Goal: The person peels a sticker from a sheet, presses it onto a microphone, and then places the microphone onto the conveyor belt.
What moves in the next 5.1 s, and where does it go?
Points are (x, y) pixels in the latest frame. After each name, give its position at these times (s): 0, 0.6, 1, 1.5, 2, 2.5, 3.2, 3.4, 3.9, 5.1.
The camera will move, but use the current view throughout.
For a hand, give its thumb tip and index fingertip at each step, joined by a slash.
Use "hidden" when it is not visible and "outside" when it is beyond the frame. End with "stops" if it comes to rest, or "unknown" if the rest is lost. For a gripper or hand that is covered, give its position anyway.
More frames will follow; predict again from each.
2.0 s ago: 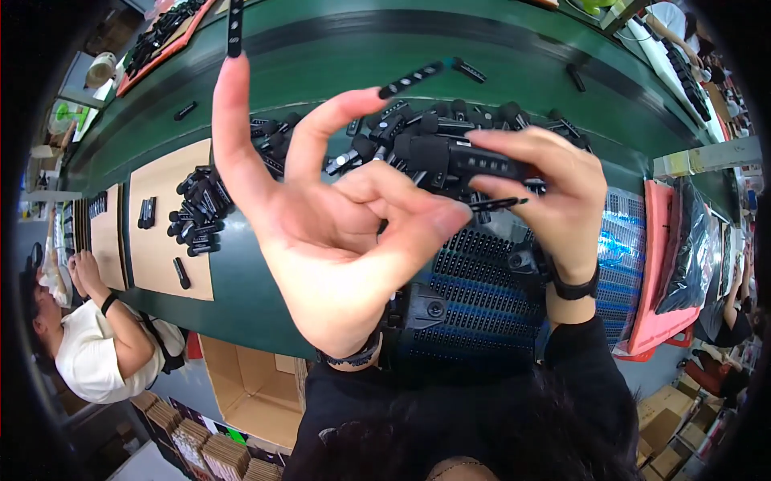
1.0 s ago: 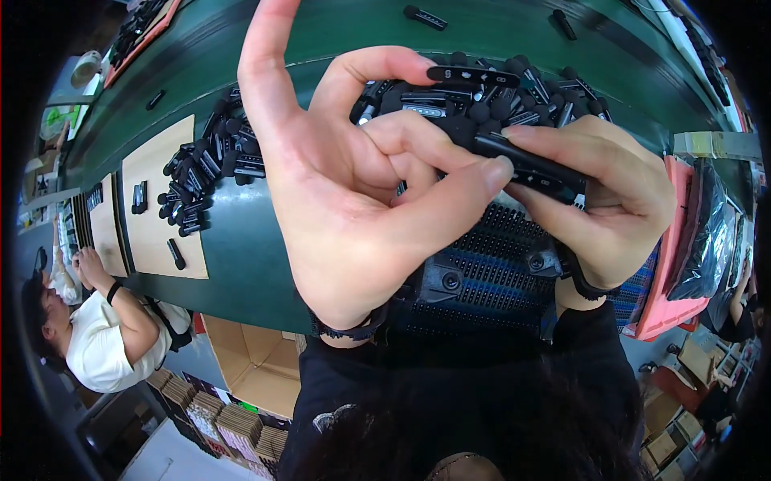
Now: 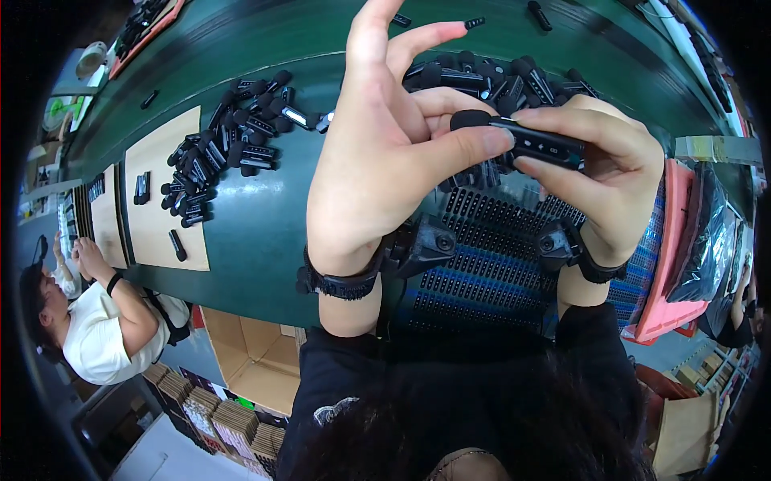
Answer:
black clip-on microphone: (520, 138) (446, 108) (434, 16) (346, 16) (228, 46) stops
black clip-on microphone: (400, 20) (400, 20) (400, 20) (314, 12) outside (477, 83) (493, 113) (500, 117) (510, 107) (452, 27)
black strip sticker with icons: (537, 147) (459, 104) hidden hidden hidden hidden hidden hidden hidden hidden
black strip sticker with icons: (475, 23) (408, 59) (273, 50) (264, 73) (369, 86) (503, 132) (509, 126) (514, 126) (526, 109) hidden
black strip sticker with icons: hidden outside (149, 39) (167, 44) (203, 6) outside outside outside hidden (224, 49)
left hand: (453, 127)/outside (434, 114)/outside (272, 75)/(170, 59) (233, 92)/(172, 72) (321, 107)/(211, 42) (446, 127)/(350, 7) (455, 115)/(364, 1) (458, 114)/outside (459, 97)/outside (201, 96)/(206, 73)
right hand: (533, 162)/(524, 112) (480, 115)/(460, 92) (449, 9)/(442, 6) (334, 32)/(352, 7) (404, 37)/(404, 2) (516, 148)/(525, 91) (524, 161)/(533, 105) (529, 163)/(539, 103) (532, 141)/(535, 87) (396, 0)/outside

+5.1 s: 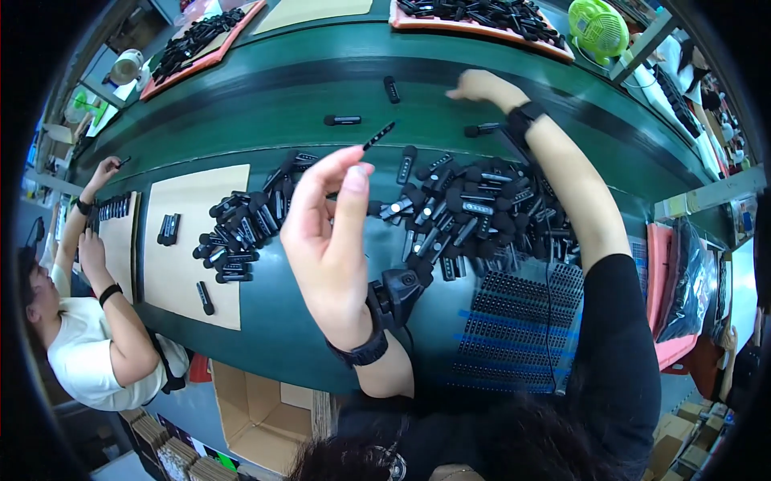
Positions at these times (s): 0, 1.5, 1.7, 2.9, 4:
black clip-on microphone: (392, 89) (579, 218) (580, 219) (575, 217) (505, 133)
black strip sticker with icons: (379, 135) (569, 231) (571, 233) (570, 226) (506, 130)
left hand: (356, 169)/(350, 146) (547, 228)/(534, 238) (550, 230)/(537, 237) (550, 219)/(543, 227) (495, 175)/(477, 152)
right hand: (443, 99)/(463, 95) (562, 251)/(571, 213) (562, 253)/(574, 214) (567, 242)/(574, 209) (523, 130)/(514, 125)

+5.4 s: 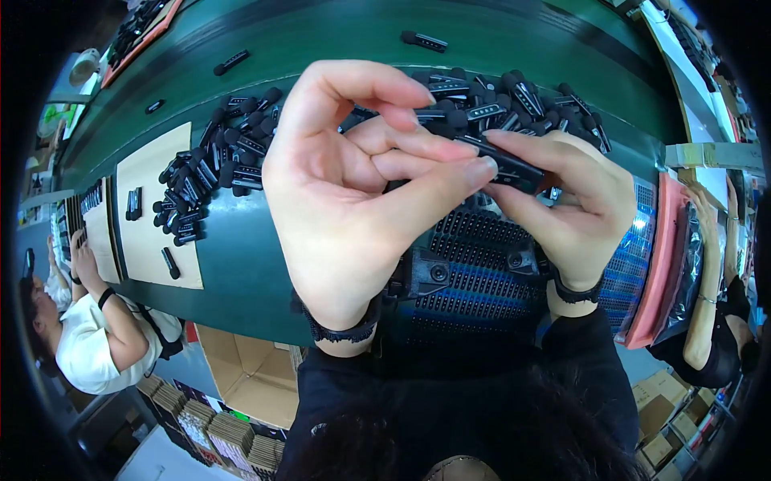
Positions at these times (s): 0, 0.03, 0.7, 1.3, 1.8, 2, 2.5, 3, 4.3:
black clip-on microphone: (496, 161) (495, 162) (522, 171) (526, 159) (496, 50) (498, 59) (538, 100) stops
black strip sticker with icons: (508, 176) (507, 177) (525, 180) (526, 148) (482, 43) hidden hidden hidden hidden
left hand: (468, 177)/(411, 86) (467, 177)/(409, 86) (487, 170)/(438, 95) (494, 133)/(498, 121) (464, 102)/(448, 86) (495, 133)/(489, 114) (544, 200)/(545, 196) (557, 241)/(559, 241) (534, 221)/(480, 59)
right hand: (491, 187)/(498, 135) (493, 189)/(499, 137) (506, 189)/(514, 139) (523, 165)/(522, 123) (500, 44)/(487, 33) (489, 49)/(484, 39) (573, 176)/(565, 166) (557, 224)/(551, 218) (552, 188)/(573, 147)

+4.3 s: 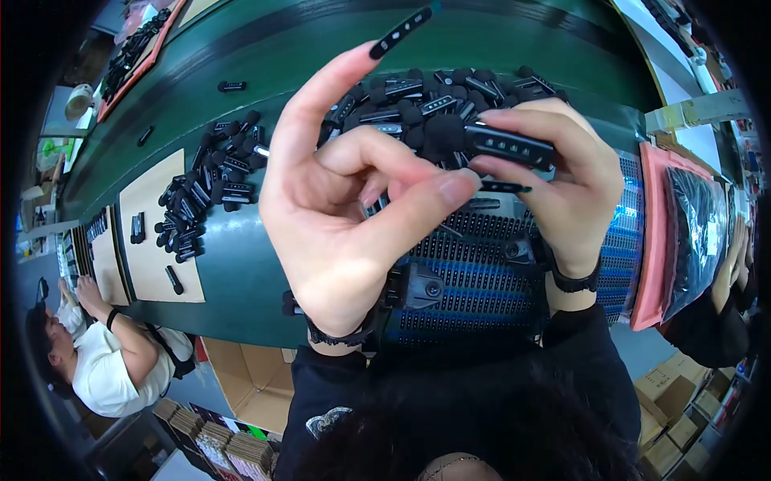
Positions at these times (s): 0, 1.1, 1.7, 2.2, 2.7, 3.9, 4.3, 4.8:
black clip-on microphone: (494, 142) (486, 164) (453, 128) (461, 46) (412, 41) stops
black clip-on microphone: hidden hidden hidden hidden (423, 105) (456, 155) (464, 159) (519, 154)
black strip sticker with icons: (501, 186) (515, 181) (467, 124) hidden hidden hidden hidden hidden
black strip sticker with icons: (401, 32) hidden (441, 29) (354, 39) hidden (495, 176) (501, 177) hidden
left hand: (441, 182)/(365, 57) (471, 173)/(401, 63) (459, 116)/(409, 76) (367, 80)/(342, 48) (384, 108)/(371, 105) (458, 162)/(439, 176) (466, 157)/(444, 176) (427, 146)/(433, 126)
right hand: (483, 158)/(493, 113) (499, 187)/(503, 139) (492, 126)/(469, 106) (476, 42)/(462, 27) (432, 103)/(429, 82) (482, 193)/(493, 139) (487, 188)/(496, 142) (468, 178)/(470, 129)

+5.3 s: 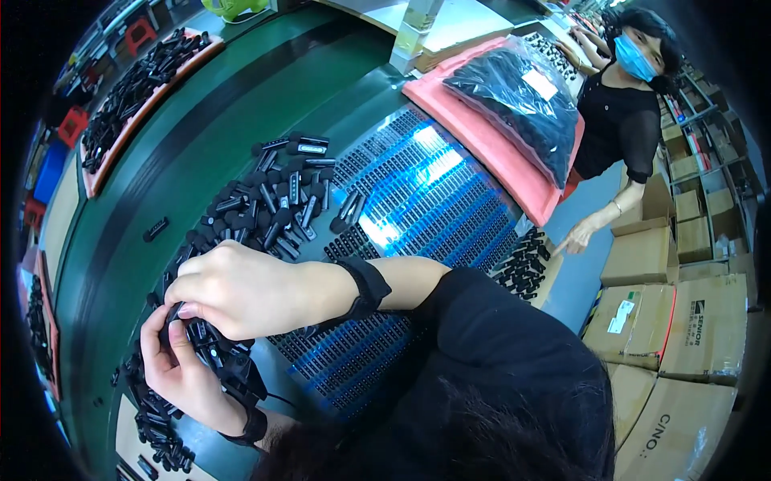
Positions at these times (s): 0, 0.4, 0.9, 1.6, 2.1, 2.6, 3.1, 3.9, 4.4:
black clip-on microphone: (183, 315) (161, 313) (184, 224) (101, 374) stops
black clip-on microphone: hidden hidden hidden (234, 245) (188, 282) (184, 329) (191, 331) (196, 317) (172, 291)
black strip sticker with icons: hidden hidden hidden hidden (180, 347) (191, 336) (210, 319) (215, 299) (175, 280)
left hand: (169, 321)/(163, 304) (165, 314)/(158, 296) (182, 309)/(163, 295) (176, 315)/(162, 306) (179, 362)/(136, 350) (197, 346)/(138, 333) (202, 343)/(145, 335) (200, 313)/(193, 295) (175, 293)/(168, 294)
right hand: (189, 316)/(183, 305) (185, 309)/(181, 300) (194, 203)/(194, 197) (244, 237)/(229, 233) (199, 277)/(181, 256) (228, 311)/(192, 287) (232, 319)/(195, 293) (224, 307)/(193, 289) (181, 276)/(161, 276)

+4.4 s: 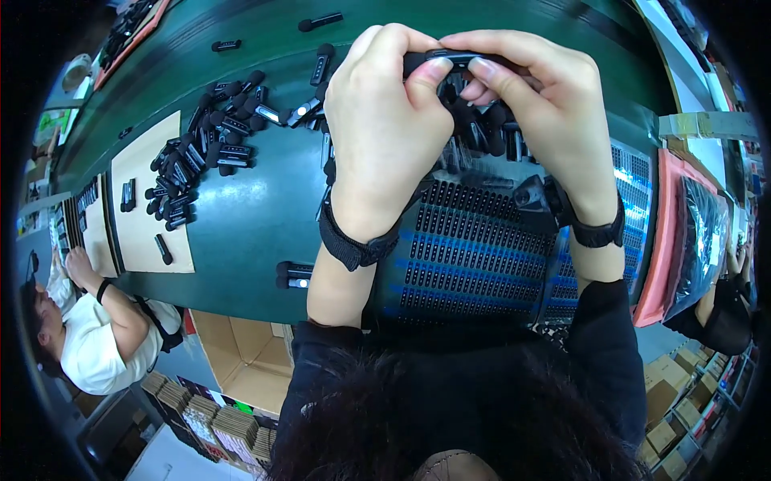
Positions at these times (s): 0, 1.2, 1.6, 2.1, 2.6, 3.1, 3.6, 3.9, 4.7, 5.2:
black clip-on microphone: (452, 61) (305, 22) stops
black clip-on microphone: hidden (423, 30) (483, 93) (514, 129) (499, 123) (438, 75) outside (463, 24) stops
black strip sticker with icons: hidden hidden (511, 133) (524, 143) (520, 145) (480, 84) hidden hidden hidden hidden
blue sheet of black stickers: (475, 253) (475, 253) (475, 253) (475, 253) (475, 253) (475, 253) (475, 253) (475, 253) (475, 253) (493, 261)
left hand: (434, 65)/(426, 57) (363, 87)/(329, 20) (453, 147)/(408, 73) (465, 160)/(427, 81) (475, 133)/(459, 78) (465, 86)/(459, 63) (439, 59)/(419, 49) (488, 105)/(476, 89) (559, 192)/(559, 188) (563, 206)/(576, 199)
right hand: (481, 65)/(453, 38) (457, 64)/(454, 43) (492, 140)/(504, 82) (504, 174)/(518, 113) (504, 164)/(514, 106) (488, 104)/(482, 67) outside (496, 17)/(487, 1) (576, 189)/(571, 189) (588, 201)/(583, 207)

